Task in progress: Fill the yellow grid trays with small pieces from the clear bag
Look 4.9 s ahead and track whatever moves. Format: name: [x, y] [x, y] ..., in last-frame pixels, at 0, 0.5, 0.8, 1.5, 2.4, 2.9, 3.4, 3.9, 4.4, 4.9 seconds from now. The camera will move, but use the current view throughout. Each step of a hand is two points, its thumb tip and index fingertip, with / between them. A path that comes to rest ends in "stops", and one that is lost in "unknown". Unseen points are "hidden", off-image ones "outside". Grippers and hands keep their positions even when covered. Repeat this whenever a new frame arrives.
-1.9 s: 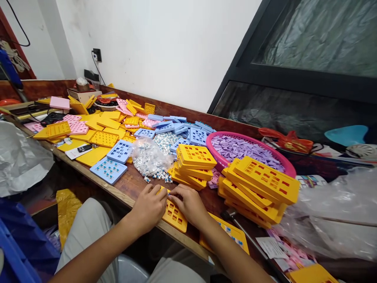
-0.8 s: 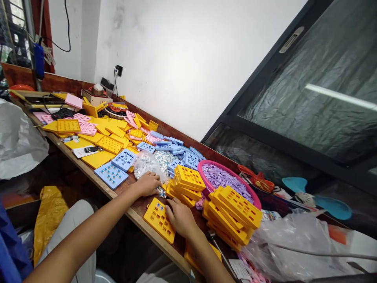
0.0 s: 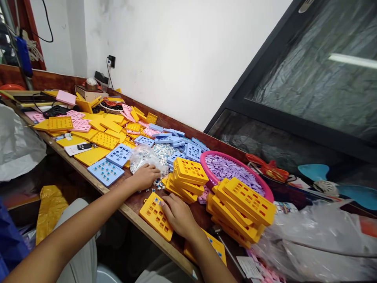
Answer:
yellow grid tray: [157, 216] [157, 216] [157, 216] [157, 216] [157, 216] [157, 216] [157, 216] [157, 216] [155, 210] [155, 209]
handful of small blue and white pieces: [153, 182] [152, 181] [152, 183] [155, 189] [156, 191] [151, 191] [144, 184] stops
left hand: [156, 178]/[161, 178] [161, 176]/[164, 177] [157, 178]/[160, 182] [156, 188]/[159, 190] [158, 189]/[161, 189] [154, 190]/[161, 192] [155, 199]/[156, 199] [152, 201]/[151, 203] stops
right hand: [162, 201]/[160, 201] [164, 204]/[162, 203] [163, 204]/[163, 205] [157, 206]/[156, 193] [165, 200]/[161, 197] [163, 200]/[159, 193] [162, 198]/[160, 190] [159, 197]/[156, 194] [153, 185]/[153, 186] [161, 195]/[158, 197]

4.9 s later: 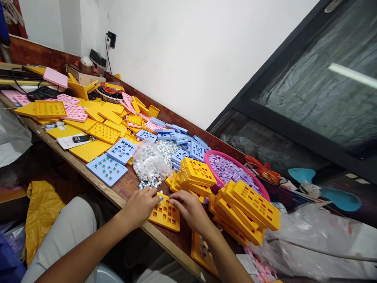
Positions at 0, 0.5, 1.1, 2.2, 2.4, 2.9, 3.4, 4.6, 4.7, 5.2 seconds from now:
yellow grid tray: [163, 211] [174, 216] [175, 217] [170, 217] stops
left hand: [159, 202]/[157, 204] [167, 209]/[165, 209] [166, 207]/[163, 209] [152, 194]/[152, 191] [149, 193]/[149, 194] [162, 209]/[163, 212] [162, 214]/[165, 217] [166, 212]/[169, 213] [166, 212]/[167, 214] [170, 236]/[173, 220]
right hand: [172, 198]/[167, 200] [182, 208]/[177, 206] [178, 207]/[175, 207] [174, 209]/[172, 207] [163, 195]/[162, 193] [162, 188]/[161, 191] [176, 210]/[173, 209] [177, 213]/[173, 214] [177, 214]/[173, 215] [170, 235]/[167, 223]

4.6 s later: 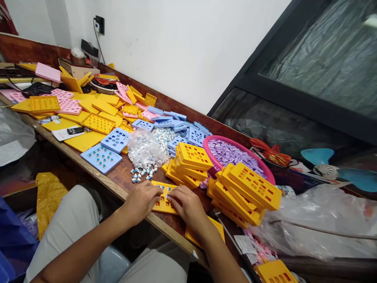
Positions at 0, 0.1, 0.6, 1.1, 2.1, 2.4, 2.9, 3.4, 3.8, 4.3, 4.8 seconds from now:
yellow grid tray: [164, 197] [164, 196] [163, 199] [156, 199] [163, 197] [165, 196] [165, 196] [165, 196] [164, 196] stops
left hand: [159, 194]/[162, 195] [159, 195]/[161, 196] [163, 216]/[167, 202] [131, 183]/[132, 178] [154, 202]/[158, 204] [163, 207]/[159, 204] [159, 200]/[161, 201] [158, 200]/[159, 201] [159, 211]/[162, 205] [159, 205]/[158, 204] [131, 173]/[135, 171]
right hand: [170, 195]/[167, 196] [170, 196]/[167, 198] [164, 215]/[162, 205] [151, 189]/[150, 187] [166, 199]/[157, 195] [167, 197]/[160, 190] [164, 197]/[160, 196] [165, 196]/[162, 198] [166, 195]/[162, 197] [165, 195]/[161, 196] [161, 207]/[157, 199]

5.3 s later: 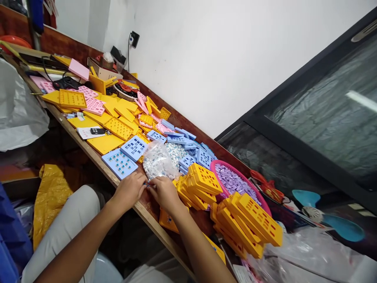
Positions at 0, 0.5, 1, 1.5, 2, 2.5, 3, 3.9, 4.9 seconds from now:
yellow grid tray: [173, 218] [173, 218] [172, 213] [171, 210] [172, 210] [170, 210] [170, 212] [178, 220] [177, 219]
left hand: [146, 184]/[148, 184] [165, 205]/[160, 203] [175, 226]/[171, 223] [177, 217]/[172, 216] [176, 215]/[175, 217] [175, 215]/[173, 218] [171, 213]/[171, 213] [181, 227]/[178, 221] [183, 241]/[182, 232]
right hand: [149, 187]/[150, 186] [170, 197]/[167, 194] [180, 215]/[183, 216] [180, 208]/[179, 210] [178, 208]/[176, 209] [178, 215]/[173, 211] [176, 197]/[171, 194] [158, 186]/[158, 185] [188, 222]/[186, 223]

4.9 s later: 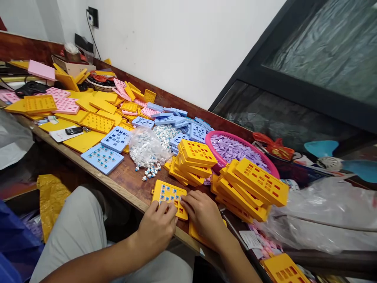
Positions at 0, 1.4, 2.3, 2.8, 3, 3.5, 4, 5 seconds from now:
yellow grid tray: [170, 200] [159, 201] [166, 199] [166, 199] [165, 199] [163, 200] [163, 200] [167, 199]
left hand: [177, 220]/[176, 212] [130, 165]/[134, 162] [173, 206]/[178, 207] [174, 204]/[176, 204] [172, 205]/[176, 206] [139, 175]/[138, 171] [136, 171]/[135, 169] [175, 203]/[179, 202]
right hand: [182, 201]/[181, 202] [137, 181]/[138, 182] [179, 212]/[176, 213] [180, 213]/[176, 210] [176, 221]/[172, 209] [152, 185]/[151, 181] [149, 173]/[151, 171] [193, 203]/[192, 201]

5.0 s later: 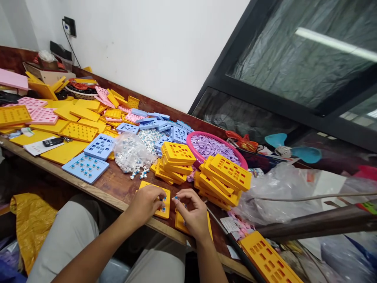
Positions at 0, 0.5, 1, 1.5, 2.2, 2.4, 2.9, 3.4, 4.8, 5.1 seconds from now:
yellow grid tray: [154, 199] [154, 200] [153, 198] [154, 197] [153, 200] [154, 200] [155, 199] [157, 210] [196, 220] [197, 214]
left hand: [162, 202]/[165, 200] [157, 199]/[163, 204] [156, 199]/[166, 195] [160, 197]/[164, 196] [157, 198]/[159, 198] [158, 197]/[162, 196] [156, 204]/[158, 203] [155, 211]/[159, 197] [185, 240]/[193, 217] [183, 227]/[193, 210]
right hand: [176, 199]/[175, 197] [168, 207]/[164, 205] [158, 207]/[155, 210] [160, 205]/[157, 205] [160, 219]/[158, 206] [161, 219]/[159, 206] [180, 212]/[176, 204] [178, 214]/[175, 205] [192, 235]/[195, 212] [187, 200]/[189, 178]

